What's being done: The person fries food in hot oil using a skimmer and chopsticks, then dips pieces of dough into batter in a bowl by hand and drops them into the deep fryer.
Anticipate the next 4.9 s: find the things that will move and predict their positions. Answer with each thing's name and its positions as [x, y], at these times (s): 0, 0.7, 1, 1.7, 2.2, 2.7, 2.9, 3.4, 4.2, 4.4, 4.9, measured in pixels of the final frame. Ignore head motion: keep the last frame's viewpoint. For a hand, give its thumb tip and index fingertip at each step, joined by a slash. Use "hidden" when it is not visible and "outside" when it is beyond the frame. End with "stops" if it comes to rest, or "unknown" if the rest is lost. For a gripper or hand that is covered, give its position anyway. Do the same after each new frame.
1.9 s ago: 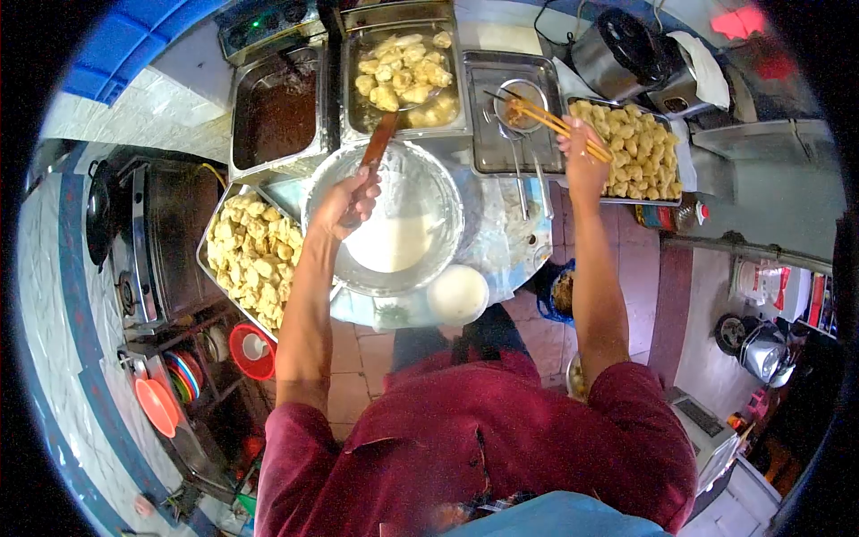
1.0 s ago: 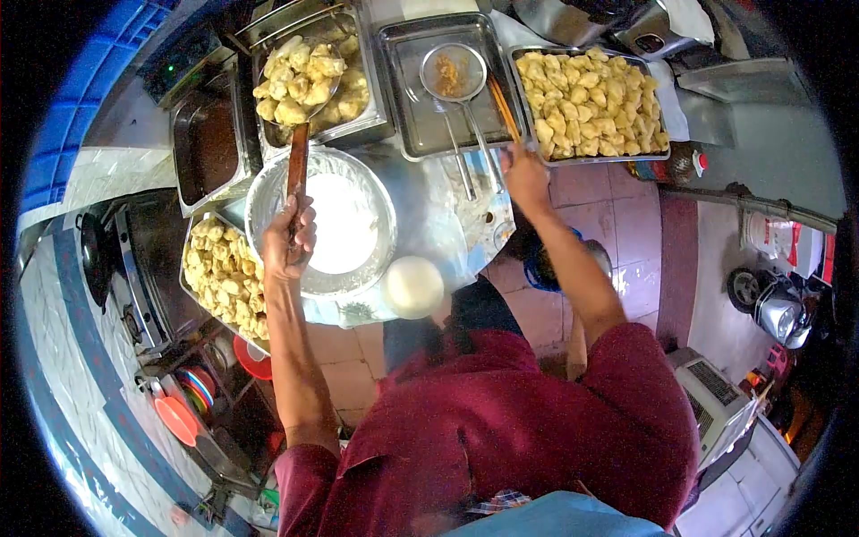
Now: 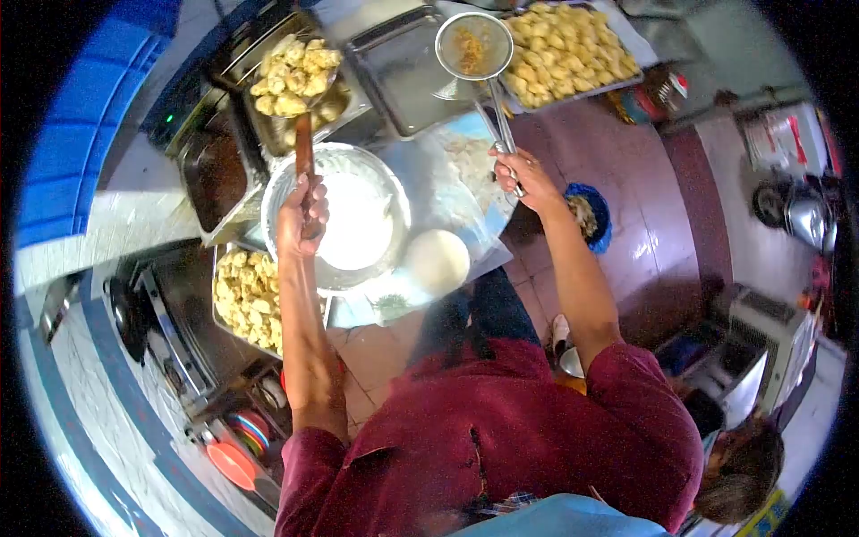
large wooden-handled skimmer: [301, 107] [423, 102] [419, 113] stops
round fine-mesh metal strainer: [478, 56] [599, 220] [591, 225] [592, 218] [601, 139] [429, 52] [397, 36] [426, 28] [391, 38] stops
metal-handled wire skimmer: [472, 94] [595, 218] [589, 221] [590, 213] [568, 156] [417, 94] [371, 89] [320, 109] [299, 52] [302, 62] [300, 83]
left hand: [302, 178]/[318, 179] [428, 169]/[445, 175] [431, 182]/[450, 186] [410, 185]/[421, 187] [491, 236]/[489, 216] [456, 148]/[464, 151] [427, 128]/[431, 128] [388, 146]/[392, 146] [349, 125]/[355, 122] [369, 174]/[376, 168] [381, 207]/[383, 197]
right hand: [499, 155]/[492, 157] [583, 270]/[587, 268] [590, 268]/[590, 268] [589, 271]/[588, 271] [579, 252]/[567, 238] [469, 158]/[460, 174] [457, 121]/[452, 131] [482, 59]/[481, 67] [372, 50]/[365, 42] [346, 44]/[339, 40] [363, 52]/[366, 46]

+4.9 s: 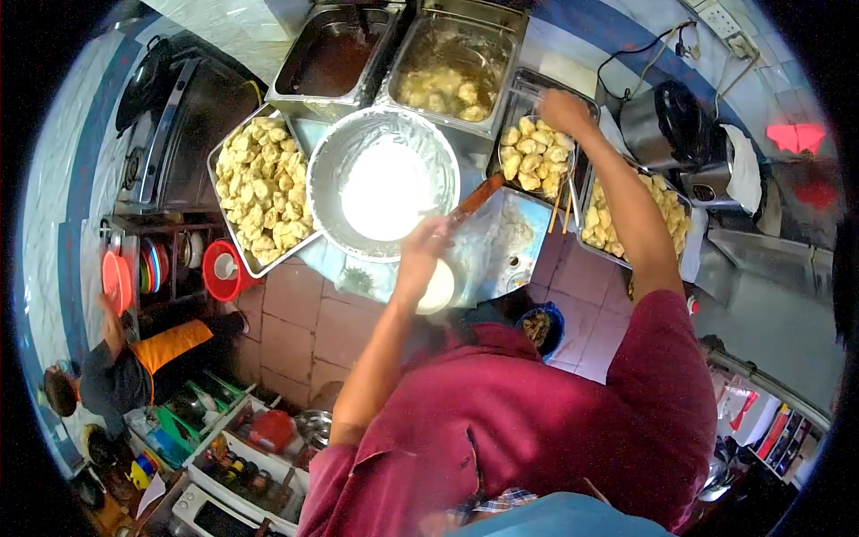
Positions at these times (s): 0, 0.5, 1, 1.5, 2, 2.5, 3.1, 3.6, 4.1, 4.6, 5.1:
round fine-mesh metal strainer: [570, 118] [570, 118] [570, 118] [570, 118] [570, 118] [570, 118] [570, 118] [572, 125] [566, 124] [636, 106] [633, 133]
metal-handled wire skimmer: [470, 67] [448, 95] [442, 85] [466, 85] [448, 66] [444, 79] [449, 79] [455, 84] [484, 71] [580, 104] [578, 122]
left hand: [444, 231]/[450, 224] [453, 235]/[457, 228] [457, 189]/[462, 184] [488, 175]/[491, 170] [460, 182]/[465, 175] [416, 133]/[420, 128] [498, 139]/[502, 133] [505, 141]/[503, 137] [533, 139]/[529, 133] [604, 168]/[605, 163] [604, 178]/[603, 174]
right hand: [536, 105]/[542, 100] [506, 130]/[507, 136] [502, 131]/[492, 138] [515, 118]/[509, 124] [499, 105]/[493, 109] [506, 117]/[498, 121] [511, 147]/[502, 145] [579, 184]/[585, 182] [578, 191]/[585, 194] [638, 186]/[646, 188] [632, 218]/[635, 219]

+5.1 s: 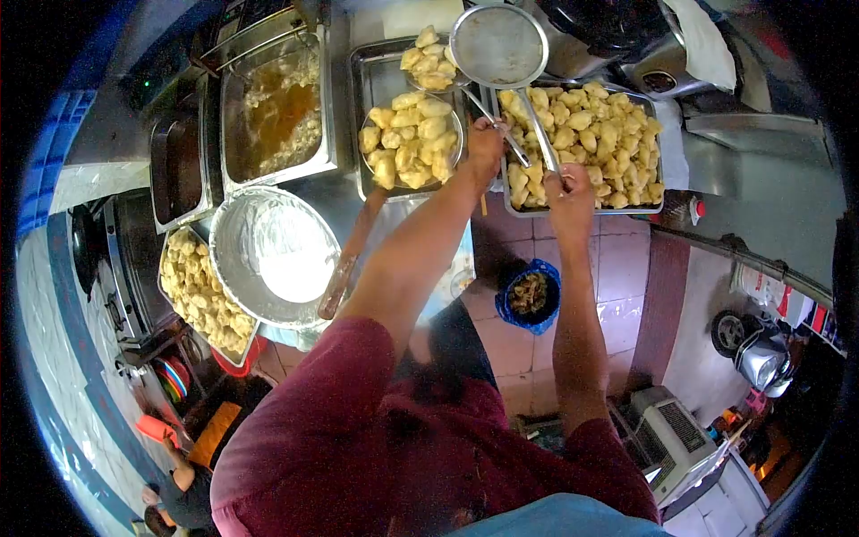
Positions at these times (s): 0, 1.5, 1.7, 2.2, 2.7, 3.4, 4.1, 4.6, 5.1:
round fine-mesh metal strainer: [502, 56] [460, 69] [453, 69] stops
pale yellow dough piece: hidden hidden hidden hidden [234, 325] [232, 315] [210, 321] [176, 232] [188, 203]
pale yellow dough piece: hidden hidden hidden hidden hidden [218, 315] [191, 327] [154, 256] [148, 243]
left hand: [506, 125]/[502, 122] [255, 365]/[252, 353] [239, 361]/[238, 353] [198, 344]/[196, 336] [220, 321]/[214, 309] [223, 322]/[214, 313] [185, 336]/[190, 314] [150, 267]/[154, 250] [144, 252]/[150, 238]
right hand: [549, 175]/[557, 172] [472, 167]/[482, 158] [357, 223]/[357, 207] [207, 315]/[207, 302] [236, 332]/[233, 316] [229, 327]/[234, 309] [209, 332]/[214, 318] [175, 247]/[182, 231] [188, 200]/[186, 192]

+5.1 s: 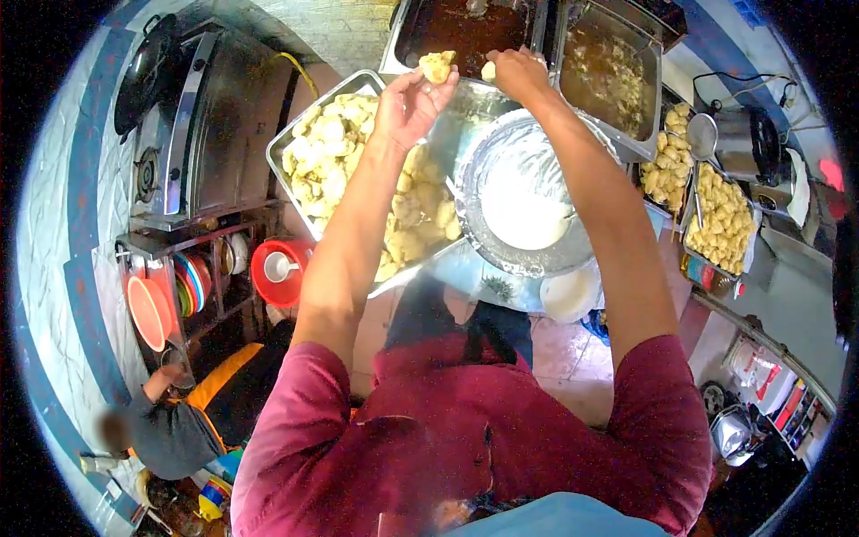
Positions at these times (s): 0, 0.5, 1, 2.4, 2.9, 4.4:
metal batter spoon: [567, 219] [567, 219] [567, 219] hidden hidden [543, 255]
pale yellow dough piece: hidden hidden hidden [428, 168] [476, 60] hidden
pale yellow dough piece: hidden hidden hidden [373, 165] [389, 162] [504, 212]
left hand: [419, 72]/[439, 63] [449, 51]/[442, 40] [417, 150]/[414, 138] [360, 163]/[373, 152] [373, 158]/[385, 149] [497, 217]/[505, 202]
right hand: [500, 70]/[494, 60] [503, 197]/[502, 191] [425, 185]/[433, 167] [435, 159]/[431, 159] [477, 67]/[485, 57] [555, 256]/[556, 254]

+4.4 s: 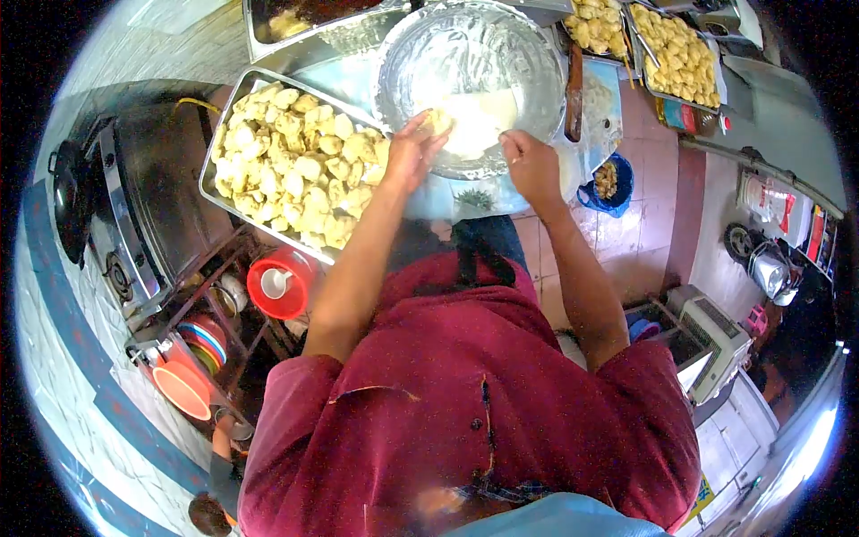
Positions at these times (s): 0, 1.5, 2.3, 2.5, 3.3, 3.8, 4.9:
pale yellow dough piece: [436, 122] [252, 3] hidden hidden hidden hidden hidden
pale yellow dough piece: hidden hidden hidden [339, 150] [387, 110] [361, 96] hidden
pale yellow dough piece: hidden hidden hidden hidden [340, 155] [316, 126] hidden
left hand: [430, 130]/[433, 112] [258, 9]/[245, 3] [287, 182]/[277, 175] [326, 189]/[313, 176] [344, 163]/[343, 152] [302, 140]/[325, 111] [297, 28]/[287, 24]
right hand: [507, 140]/[507, 138] [512, 156]/[522, 155] [356, 150]/[350, 139] [352, 150]/[344, 135] [383, 121]/[389, 97] [369, 78]/[350, 109] [340, 64]/[336, 48]

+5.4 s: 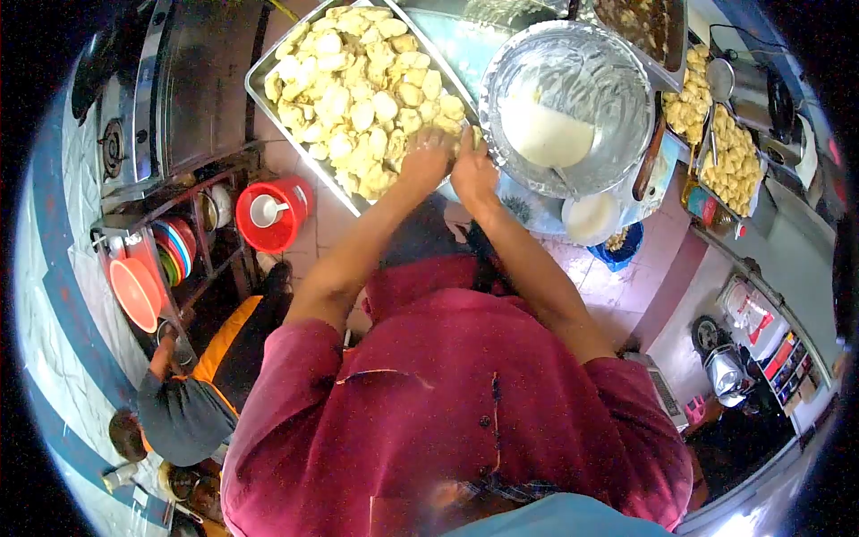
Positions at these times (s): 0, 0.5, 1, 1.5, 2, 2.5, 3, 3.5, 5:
pale yellow dough piece: [474, 136] [463, 151] [456, 134] outside hidden hidden hidden hidden hidden
pale yellow dough piece: hidden [431, 137] [422, 130] outside hidden hidden hidden hidden hidden
pale yellow dough piece: hidden hidden hidden hidden hidden [382, 109] [402, 102] [408, 89] hidden
pale yellow dough piece: hidden hidden hidden hidden hidden [333, 111] [320, 119] [357, 109] outside
left hand: [447, 154]/[446, 136] [440, 144]/[426, 123] [403, 122]/[412, 119] outside [404, 113]/[387, 100] [340, 113]/[333, 107] [310, 120]/[320, 101] [341, 104]/[351, 88] outside
right hand: [463, 162]/[471, 129] [458, 152]/[469, 136] [474, 127]/[454, 131] outside [426, 94]/[428, 85] [378, 121]/[383, 92] [408, 106]/[396, 87] [424, 84]/[402, 82] [466, 131]/[464, 124]

